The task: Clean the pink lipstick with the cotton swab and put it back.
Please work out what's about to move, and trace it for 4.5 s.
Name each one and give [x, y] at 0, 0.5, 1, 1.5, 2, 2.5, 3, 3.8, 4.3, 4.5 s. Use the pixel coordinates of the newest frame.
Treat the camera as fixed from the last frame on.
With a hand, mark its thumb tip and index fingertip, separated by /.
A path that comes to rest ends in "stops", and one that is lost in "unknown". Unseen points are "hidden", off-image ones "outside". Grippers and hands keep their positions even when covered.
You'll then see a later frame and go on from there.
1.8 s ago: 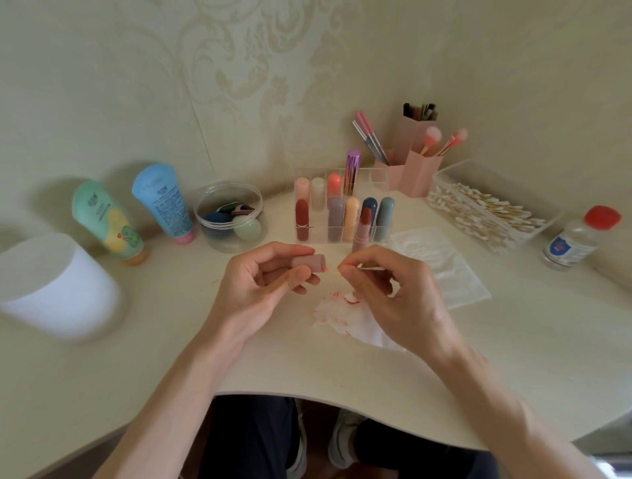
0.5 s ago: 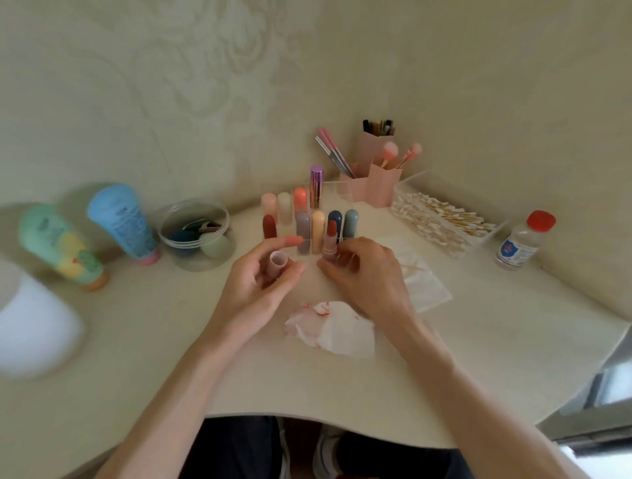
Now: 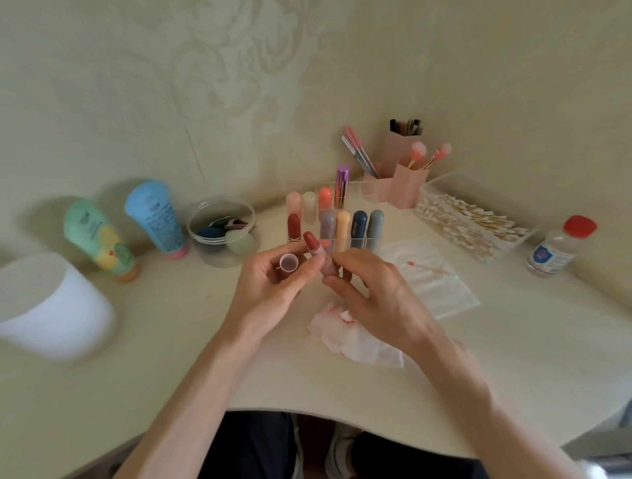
pink lipstick tube: [322, 257] [320, 267] [331, 272] [320, 269] [307, 263] [326, 280] [329, 284] [326, 274] [347, 257] [347, 257]
pink lipstick cap: [287, 265] [272, 264] [278, 272] [276, 265] [279, 264] [297, 280] [301, 287] [282, 272] [311, 254] [304, 256]
stained white tissue: [351, 336] [351, 336] [351, 336] [351, 336] [351, 336] [363, 275] [356, 287] [345, 308] stops
left hand: [322, 250]/[328, 242] [318, 257]/[302, 266] [326, 266]/[310, 273] [324, 265]/[305, 267] [325, 269]/[305, 267] [343, 287]/[321, 282] [341, 293]/[320, 286] [324, 268]/[315, 266] [303, 258]/[315, 225] [316, 263]/[310, 229]
right hand: [330, 277]/[332, 280] [323, 281]/[326, 256] [329, 277]/[349, 277] [322, 283]/[326, 269] [341, 335]/[339, 313] [360, 265]/[357, 256] [342, 277]/[341, 280] [327, 294]/[328, 263] [355, 267]/[351, 243] [356, 265]/[348, 243]

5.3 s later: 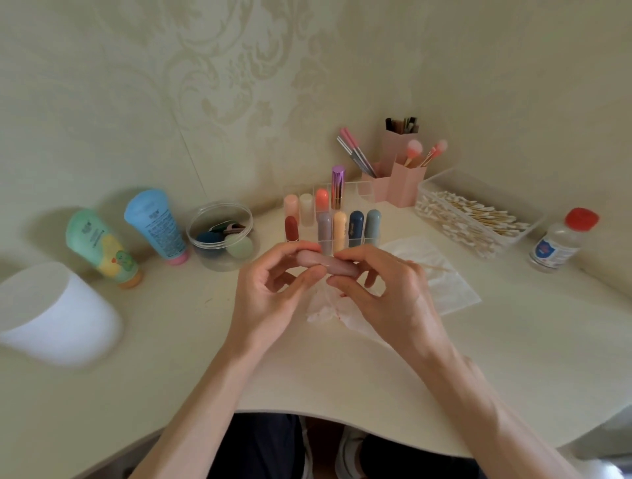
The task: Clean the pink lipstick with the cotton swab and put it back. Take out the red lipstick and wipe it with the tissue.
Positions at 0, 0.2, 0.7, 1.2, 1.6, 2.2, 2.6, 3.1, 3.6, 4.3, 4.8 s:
pink lipstick tube: [343, 268] [323, 239] [313, 240] stops
pink lipstick cap: [310, 259] [298, 225] [308, 221] stops
red lipstick tube: [292, 237] [292, 237] [292, 237] [297, 232] [333, 272] [335, 266] [329, 264] [327, 266] [320, 269] [320, 263] [291, 253]
red lipstick cap: [290, 224] [290, 224] [290, 224] [286, 218] [307, 257] [279, 277] hidden hidden hidden hidden hidden
left hand: [321, 268]/[316, 249] [310, 232]/[294, 205] [312, 236]/[307, 211] [294, 225]/[283, 195] [311, 265]/[304, 249] [289, 282]/[283, 253] [318, 266]/[319, 257] [309, 266]/[313, 259] [312, 269]/[316, 263] [327, 281]/[326, 254] [304, 268]/[303, 258]
right hand: [334, 281]/[341, 256] [353, 270]/[361, 233] [366, 265]/[369, 238] [367, 264]/[368, 240] [330, 280]/[335, 266] [336, 277]/[338, 265] [334, 278]/[333, 265] [330, 280]/[332, 264] [330, 278]/[322, 276] [335, 273]/[322, 270] [354, 302]/[354, 281]

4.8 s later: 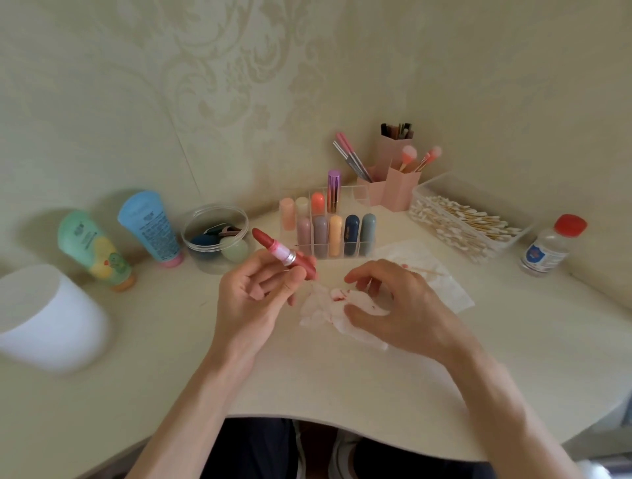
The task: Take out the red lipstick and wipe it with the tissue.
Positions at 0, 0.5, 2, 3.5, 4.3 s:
stained white tissue: [337, 312] [347, 301] [335, 294] [346, 297] [345, 297]
red lipstick tube: [287, 257] [310, 265] [321, 262] [336, 266] [338, 268]
left hand: [301, 271]/[299, 261] [319, 288]/[319, 271] [318, 292]/[318, 281] [330, 294]/[325, 284] [326, 296]/[327, 287]
right hand: [350, 306]/[349, 284] [349, 276]/[350, 268] [325, 281]/[332, 266] [332, 275]/[333, 276] [337, 277]/[336, 277]

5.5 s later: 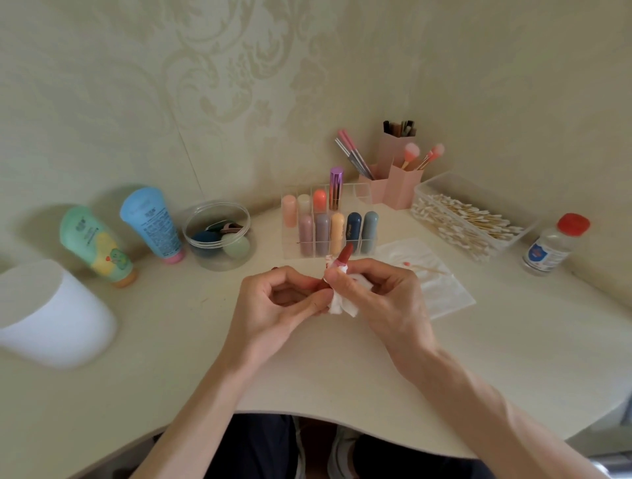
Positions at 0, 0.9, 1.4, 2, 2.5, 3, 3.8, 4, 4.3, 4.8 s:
stained white tissue: [345, 296] [347, 294] [340, 289] [342, 294] [345, 289] [340, 292] [338, 293] [335, 293] [338, 288] [339, 284]

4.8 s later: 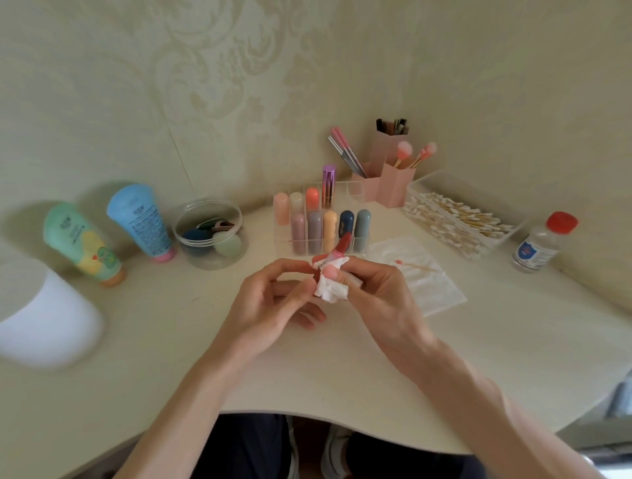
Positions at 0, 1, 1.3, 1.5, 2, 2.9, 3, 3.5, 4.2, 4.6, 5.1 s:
stained white tissue: [332, 282] [328, 286] [329, 287] [330, 286] [337, 285] [357, 274] [357, 274] [361, 279] [338, 294] [312, 302] [316, 309]
red lipstick tube: [333, 258] [329, 258] [330, 259] [330, 259] [326, 263] [316, 265] [319, 265] [323, 255] stops
left hand: [316, 285]/[317, 277] [317, 290]/[318, 288] [315, 288]/[316, 283] [318, 293]/[318, 287] [329, 297]/[318, 293] [324, 279]/[320, 273] [327, 277]/[322, 271] [333, 267]/[319, 272] [317, 278]/[321, 300] [290, 288]/[290, 291] [273, 274]/[273, 250]
right hand: [329, 272]/[318, 271] [325, 269]/[319, 280] [325, 269]/[322, 284] [325, 272]/[319, 280] [333, 274]/[328, 277] [355, 266]/[355, 258] [356, 265]/[356, 257] [353, 265]/[348, 266] [336, 284]/[337, 279] [297, 336]/[307, 293] [309, 309]/[324, 317]

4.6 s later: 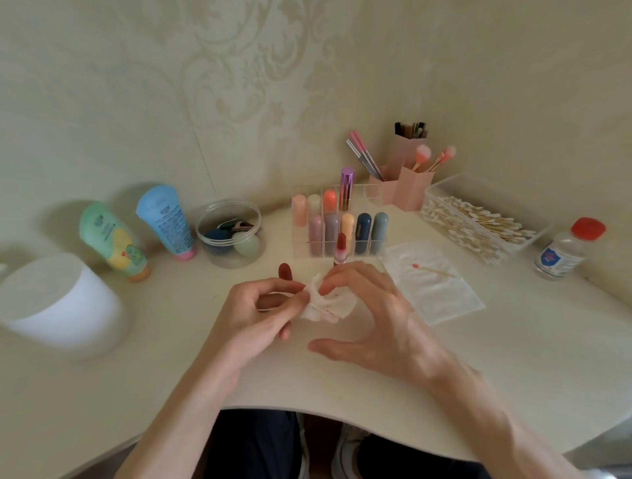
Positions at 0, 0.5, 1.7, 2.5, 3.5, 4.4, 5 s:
red lipstick cap: [285, 273] [285, 273] [303, 287] [317, 288] [315, 290] stops
left hand: [308, 289]/[307, 291] [291, 274]/[291, 251] [305, 293]/[299, 287] [307, 289]/[314, 292] [307, 297]/[314, 290] [311, 301]/[307, 285] [301, 286]/[306, 289]
right hand: [314, 336]/[324, 293] [325, 310]/[341, 318] [335, 287]/[325, 310] [328, 301]/[328, 295] [329, 305]/[324, 298] stops

